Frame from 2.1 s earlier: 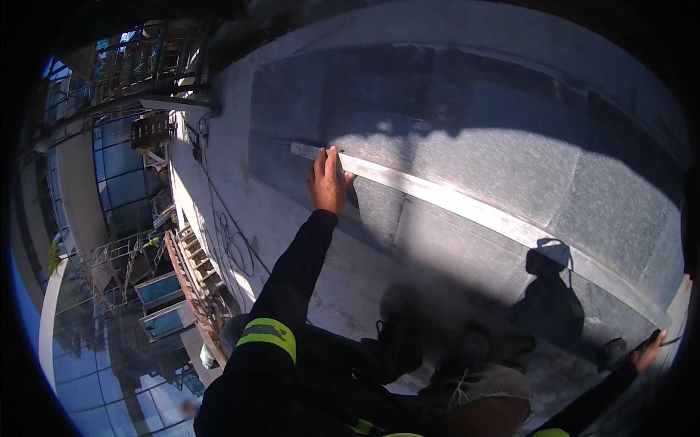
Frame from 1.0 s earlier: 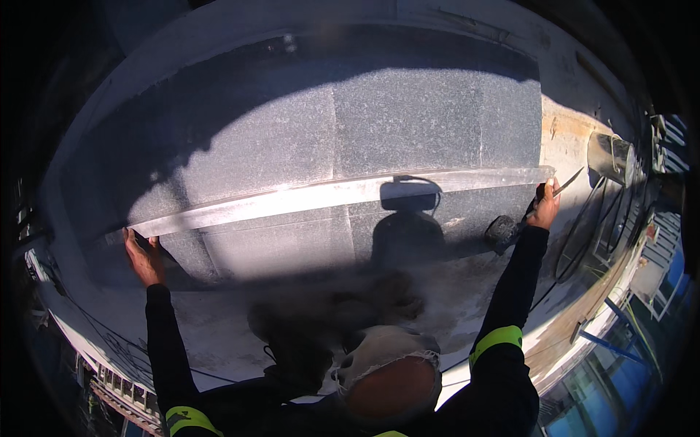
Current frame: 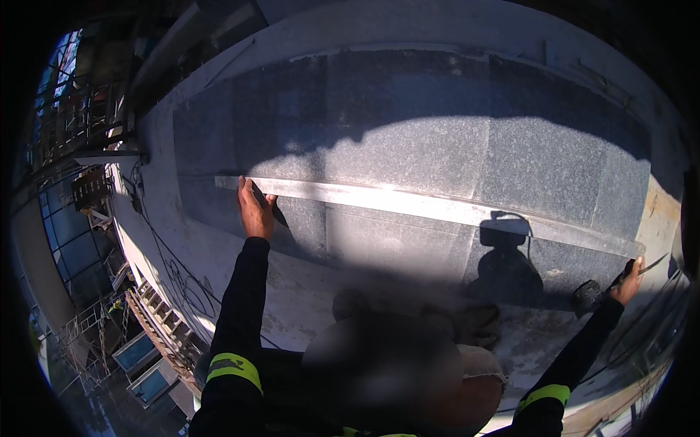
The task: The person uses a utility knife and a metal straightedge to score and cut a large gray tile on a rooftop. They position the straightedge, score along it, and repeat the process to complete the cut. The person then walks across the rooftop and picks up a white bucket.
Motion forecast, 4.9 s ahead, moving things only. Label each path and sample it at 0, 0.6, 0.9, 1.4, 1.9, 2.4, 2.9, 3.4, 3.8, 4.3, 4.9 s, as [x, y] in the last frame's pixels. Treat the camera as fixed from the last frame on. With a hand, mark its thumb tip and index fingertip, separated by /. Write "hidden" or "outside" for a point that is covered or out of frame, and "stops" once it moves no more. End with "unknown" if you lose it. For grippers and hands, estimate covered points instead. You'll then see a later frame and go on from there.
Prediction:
long metal straightedge: [413, 204] [462, 213] [453, 205] [476, 209] [476, 212] [476, 213] [475, 210] [483, 212] [483, 212] [490, 212] [488, 215]
pointed metal scoring knife: [647, 268] [647, 262] [646, 265] [641, 262] [596, 246] [580, 233] [616, 234] [580, 231] [582, 229] [644, 242] [638, 243]
left hand: [271, 193]/[249, 179] [260, 195]/[241, 180] [314, 203]/[296, 181] [487, 219]/[452, 215] [488, 216]/[454, 210] [490, 216]/[455, 210] [486, 216]/[452, 208] [487, 215]/[454, 207] [484, 215]/[452, 207] [483, 215]/[452, 205] [488, 215]/[466, 210]
right hand: [640, 258]/[637, 253] [638, 252]/[637, 248] [638, 255]/[638, 251] [634, 253]/[635, 248] [609, 261]/[610, 246] [594, 240]/[586, 230] [633, 246]/[626, 235] [595, 242]/[593, 235] [603, 239]/[596, 230] [655, 250]/[654, 250] [644, 251]/[646, 250]

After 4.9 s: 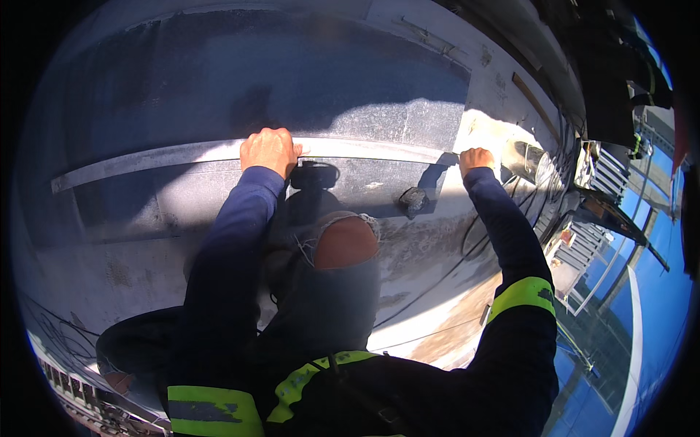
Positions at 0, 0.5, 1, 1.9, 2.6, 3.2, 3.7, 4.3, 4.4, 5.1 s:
long metal straightedge: [301, 147] [298, 143] [298, 143] [290, 145] [290, 144] [289, 138] [257, 134] [234, 208] [225, 213] [231, 170]
pointed metal scoring knife: [458, 155] [395, 144] [442, 143] [457, 154] [427, 148] [336, 119] [389, 132] [360, 228] [353, 232] [400, 197]
left hand: [301, 147]/[280, 147] [310, 144]/[295, 138] [309, 146]/[291, 143] [300, 147]/[286, 143] [304, 145]/[291, 141] [308, 143]/[294, 136] [301, 150]/[275, 141] [193, 219]/[196, 203] [194, 223]/[197, 211] [201, 190]/[205, 178]
right hand: [466, 160]/[468, 160] [409, 152]/[411, 149] [445, 147]/[453, 151] [465, 152]/[468, 154] [435, 147]/[440, 150] [334, 133]/[342, 116] [388, 156]/[397, 138] [364, 245]/[371, 231] [357, 251]/[364, 237] [392, 210]/[403, 191]

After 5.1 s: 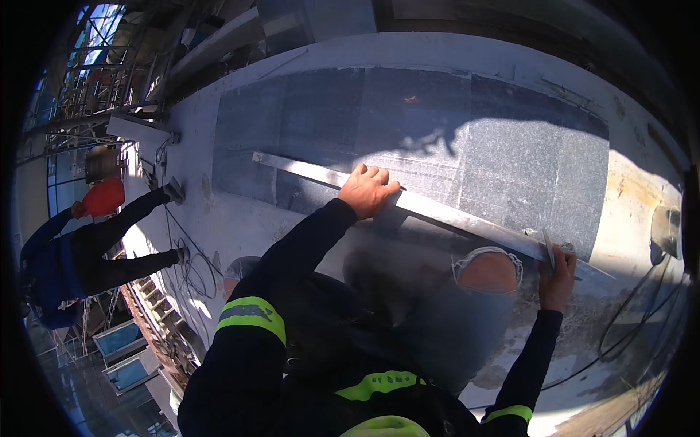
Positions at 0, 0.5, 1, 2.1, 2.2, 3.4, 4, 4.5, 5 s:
long metal straightedge: [413, 203] [403, 109] [392, 100] [404, 102] stops
pointed metal scoring knife: [549, 249] [513, 122] [480, 108] hidden hidden hidden hidden hidden hidden
black tape measure: [568, 250] hidden hidden [560, 251] [561, 250] [434, 77] [421, 74] stops
left hand: [385, 195]/[391, 187] [375, 179]/[380, 156] [364, 255]/[369, 223] [384, 242]/[397, 211] [386, 242]/[398, 211] [395, 273]/[411, 242] [373, 233]/[375, 209] [287, 359]/[289, 340] [268, 304]/[274, 285]
right hand: [541, 262]/[553, 243] [516, 142]/[523, 123] [486, 123]/[491, 100] [545, 256]/[572, 242] [545, 255]/[572, 240] [427, 93]/[429, 63] [493, 240]/[496, 230] outside unknown

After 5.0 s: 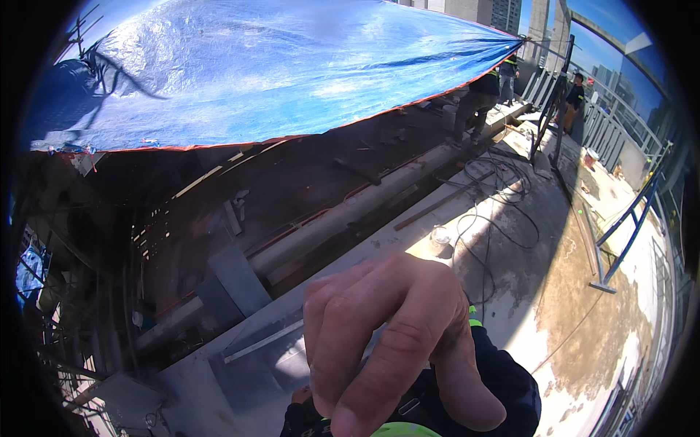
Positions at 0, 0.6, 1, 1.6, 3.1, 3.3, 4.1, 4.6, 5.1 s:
left hand: [318, 387]/[314, 389] [307, 387]/[305, 389] [305, 394]/[302, 395] [326, 415]/[321, 416] outside outside outside outside outside

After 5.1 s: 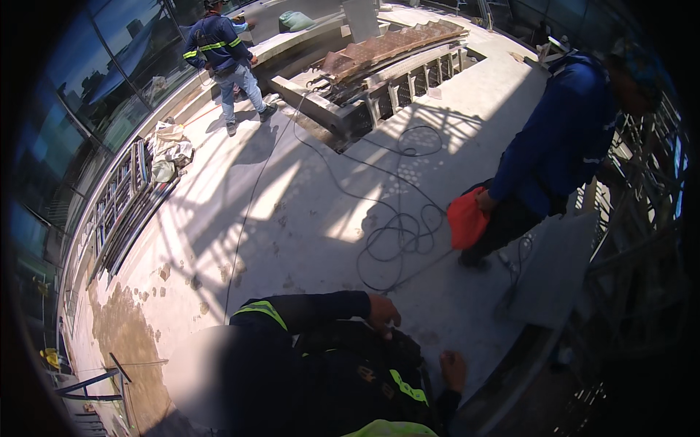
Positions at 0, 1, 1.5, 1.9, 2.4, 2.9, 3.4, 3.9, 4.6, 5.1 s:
white and blue lidded bucket jug: [566, 359] [566, 359] [566, 359] [566, 359] [566, 359] [566, 359] [566, 359] [566, 359] [568, 358] [594, 379]
left hand: [386, 339]/[394, 325] [362, 360]/[358, 342] [380, 347]/[370, 330] [460, 357]/[464, 342] outside [643, 383]/[641, 388] [586, 385]/[582, 384] [561, 411]/[562, 404] [562, 408]/[564, 400] [585, 372]/[575, 367]
right hand: [441, 357]/[445, 354] [443, 341]/[440, 342] [421, 366]/[420, 367] [414, 388]/[411, 386] [434, 411]/[428, 409] [536, 393]/[531, 394] [552, 378]/[552, 381] [556, 350]/[553, 351] [556, 357]/[555, 357] [578, 391]/[576, 388]

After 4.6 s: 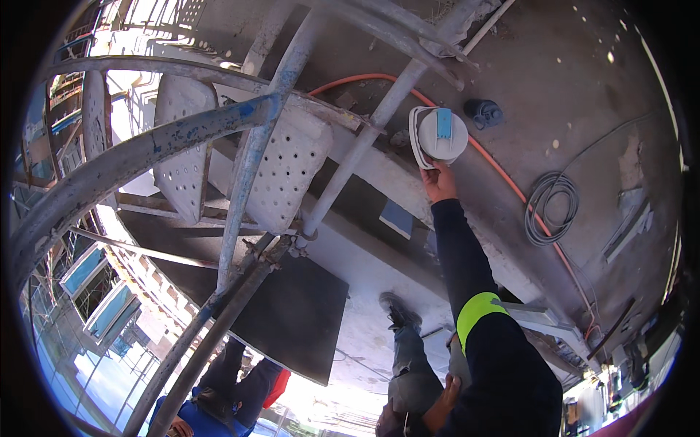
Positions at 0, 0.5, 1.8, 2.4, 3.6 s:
white and blue lidded bucket jug: [441, 135] [489, 338] outside outside outside
left hand: [469, 411]/[472, 388] [421, 386]/[414, 352] outside outside outside
right hand: [433, 162]/[433, 155] [497, 343]/[496, 323] outside outside outside

